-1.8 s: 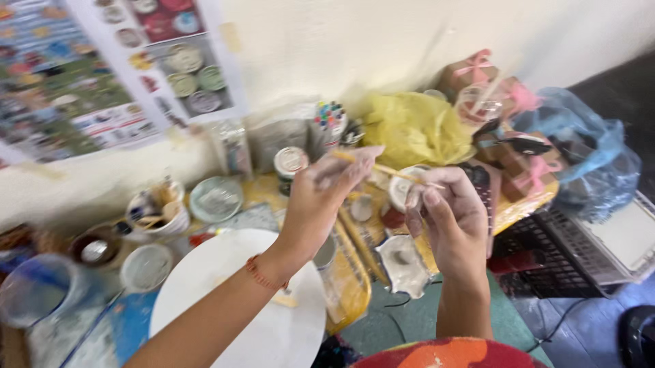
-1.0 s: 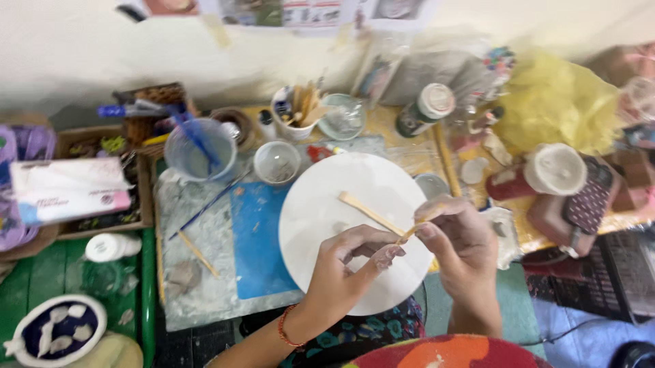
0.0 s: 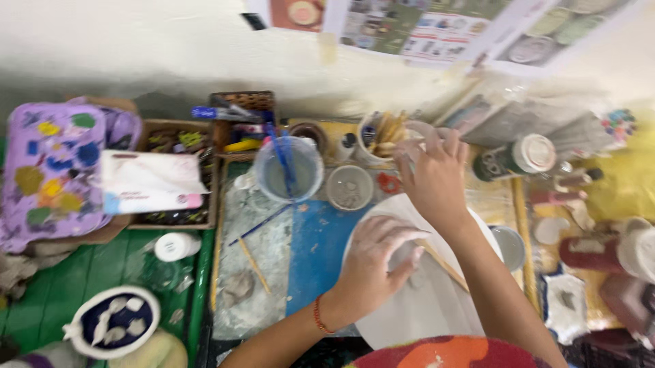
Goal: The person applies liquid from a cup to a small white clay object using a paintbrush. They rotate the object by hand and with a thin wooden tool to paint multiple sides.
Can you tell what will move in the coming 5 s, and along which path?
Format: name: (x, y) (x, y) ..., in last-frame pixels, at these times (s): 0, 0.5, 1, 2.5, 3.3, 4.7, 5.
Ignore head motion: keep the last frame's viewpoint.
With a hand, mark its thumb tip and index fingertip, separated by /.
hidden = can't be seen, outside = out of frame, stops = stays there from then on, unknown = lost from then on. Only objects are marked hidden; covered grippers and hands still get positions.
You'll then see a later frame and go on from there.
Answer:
long blue paintbrush: (279, 158) (279, 158) (370, 137) (330, 160) hidden (470, 153) (605, 204)
small crumpled white lump: (244, 182) (244, 182) (244, 182) hidden hidden (336, 220) (459, 216)
left hand: (419, 252)/(424, 236) (432, 267)/(437, 258) (367, 252)/(374, 242) (346, 190)/(312, 140) (348, 191)/(306, 143) (336, 234)/(317, 187) (451, 231)/(454, 165)
right hand: (399, 156)/(401, 145) (324, 157)/(331, 120) (401, 109)/(398, 113) (333, 154)/(342, 140) (330, 158)/(343, 155) (570, 145)/(551, 152) outside

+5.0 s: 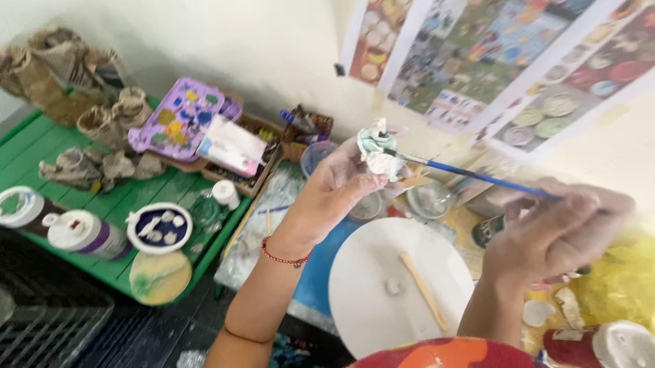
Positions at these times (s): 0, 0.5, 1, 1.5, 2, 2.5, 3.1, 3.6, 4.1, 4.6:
long blue paintbrush: (491, 181) (558, 258) (600, 292) (592, 290) (588, 275) (597, 275) (607, 272) (595, 275) (563, 278) (540, 287)
small crumpled white lump: (379, 153) (458, 223) (472, 236) (479, 240) (495, 246) (494, 247) (480, 243) (475, 228) (467, 213) (475, 207)
left hand: (380, 178)/(394, 139) (464, 237)/(468, 206) (471, 261)/(482, 223) (477, 240)/(479, 221) (469, 236)/(479, 226) (476, 236)/(480, 219) (471, 241)/(468, 224) (465, 229)/(459, 211) (467, 219)/(456, 203) (470, 211)/(460, 197)
right hand: (586, 203)/(560, 196) outside (624, 304)/(592, 285) (628, 300)/(623, 285) (625, 282)/(617, 273) (622, 289)/(611, 271) (615, 274)/(597, 263) (595, 271)/(595, 262) (565, 276)/(575, 268) (537, 288)/(561, 279)

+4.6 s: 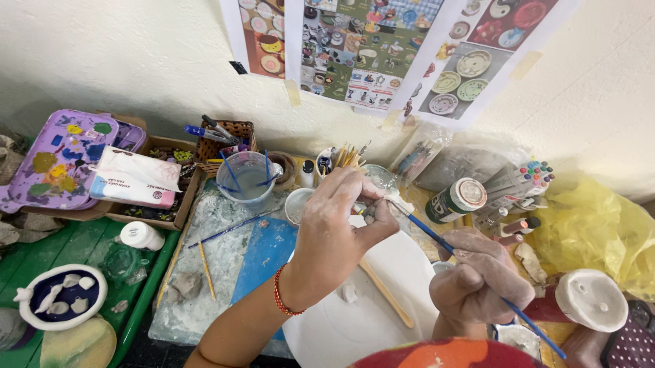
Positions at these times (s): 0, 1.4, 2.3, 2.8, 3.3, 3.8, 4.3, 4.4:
long blue paintbrush: (471, 271) (476, 271) (435, 238) (427, 237) (541, 243) (517, 246) (516, 256) (516, 256)
small crumpled white lump: (389, 204) (342, 170) (401, 257) (416, 263) (420, 232) (409, 230) (393, 235) (393, 236)
left hand: (389, 209)/(373, 198) (357, 178)/(339, 169) (391, 244)/(398, 222) (412, 254)/(419, 225) (390, 243)/(403, 200) (385, 243)/(397, 211) (389, 247)/(385, 218) (385, 246)/(385, 219)
right hand: (467, 273)/(490, 257) (454, 272)/(471, 259) (507, 257)/(497, 250) (503, 254)/(493, 249) (629, 261)/(586, 248) (597, 255)/(563, 251) (584, 267)/(555, 262) (585, 264)/(556, 259)

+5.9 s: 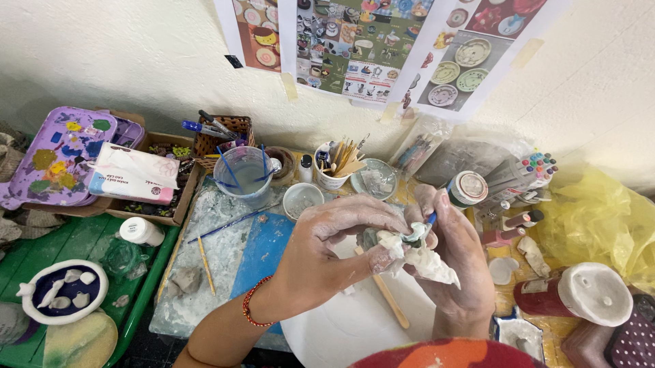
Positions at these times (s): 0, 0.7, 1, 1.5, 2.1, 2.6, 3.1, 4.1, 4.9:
long blue paintbrush: (430, 221) (423, 219) (481, 222) (525, 280) (515, 240) (459, 190) (415, 150) (512, 282) (519, 274)
small crumpled white lump: (414, 254) (414, 253) (405, 222) (409, 212) (355, 174) (232, 132) (264, 136) (396, 235) (413, 236)
left hand: (388, 259)/(402, 231) (390, 258)/(403, 229) (389, 234)/(392, 207) (392, 223)/(401, 196) (338, 189)/(341, 154) (226, 143)/(186, 89) (263, 154)/(217, 83) (372, 224)/(380, 182) (381, 231)/(393, 217)
right hand: (452, 198)/(428, 214) (437, 198)/(417, 215) (517, 211)/(491, 222) (479, 248)/(496, 239) (470, 206)/(481, 206) (260, 176)/(278, 168) (401, 145)/(395, 149) (493, 277)/(485, 255) (499, 262)/(493, 249)

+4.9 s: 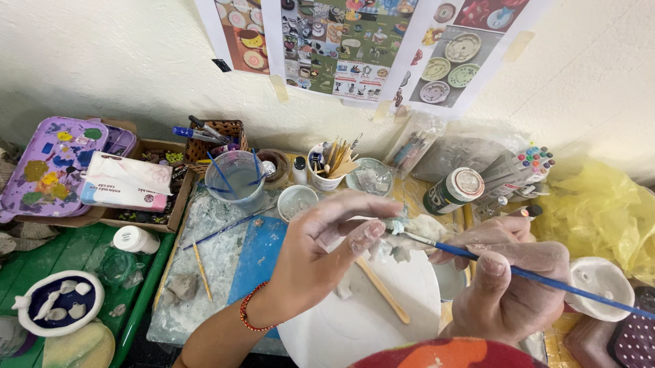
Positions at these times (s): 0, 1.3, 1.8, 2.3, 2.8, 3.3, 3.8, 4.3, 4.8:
long blue paintbrush: (517, 271) (414, 267) (471, 273) (503, 226) (450, 201) (409, 212) (431, 222) (447, 288) (506, 302)
small crumpled white lump: (409, 235) (385, 214) (378, 211) (387, 243) (398, 277) (403, 288) (407, 271) (402, 263) (406, 247)
left hand: (377, 231)/(389, 216) (372, 216)/(358, 202) (372, 215)/(360, 199) (380, 242)/(371, 225) (388, 270)/(384, 253) (388, 277)/(392, 263) (393, 252)/(398, 242) (389, 237)/(401, 237) (384, 243)/(387, 223)
right hand: (497, 260)/(491, 245) (399, 271)/(421, 258) (437, 245)/(448, 238) (484, 217)/(478, 228) (450, 183)/(450, 207) (406, 189)/(405, 202) (462, 182)/(451, 200) (418, 267)/(443, 274) (572, 344)/(528, 299)

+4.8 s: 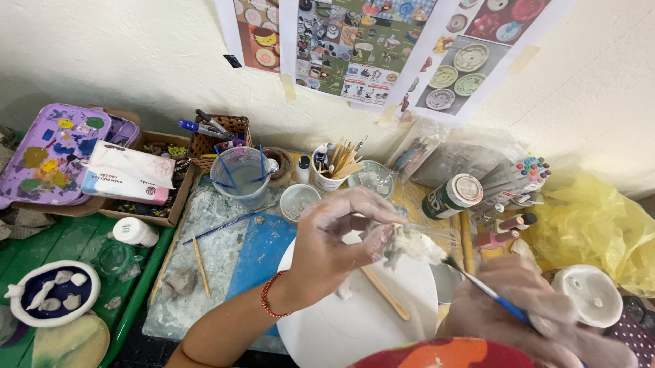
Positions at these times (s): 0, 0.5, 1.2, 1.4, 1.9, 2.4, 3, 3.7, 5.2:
long blue paintbrush: (504, 303) (514, 297) (427, 208) (310, 180) (316, 155) (470, 248) (497, 277) (513, 294) (470, 296)
small crumpled white lump: (411, 246) (410, 236) (260, 131) (223, 117) (230, 120) (351, 211) (385, 241) (394, 240) (384, 205)
left hand: (390, 242)/(393, 222) (384, 213)/(403, 211) (232, 134)/(236, 123) (191, 117)/(197, 103) (198, 114)/(208, 101) (345, 196)/(355, 186) (369, 217)/(380, 212) (378, 227)/(388, 215) (367, 208)/(358, 197)
right hand: (566, 344)/(524, 300) (528, 309)/(565, 298) (395, 199)/(396, 197) (284, 188)/(288, 179) (296, 161)/(295, 159) (451, 233)/(457, 238) (472, 250)/(471, 249) (501, 274)/(491, 270) (476, 275)/(481, 265)

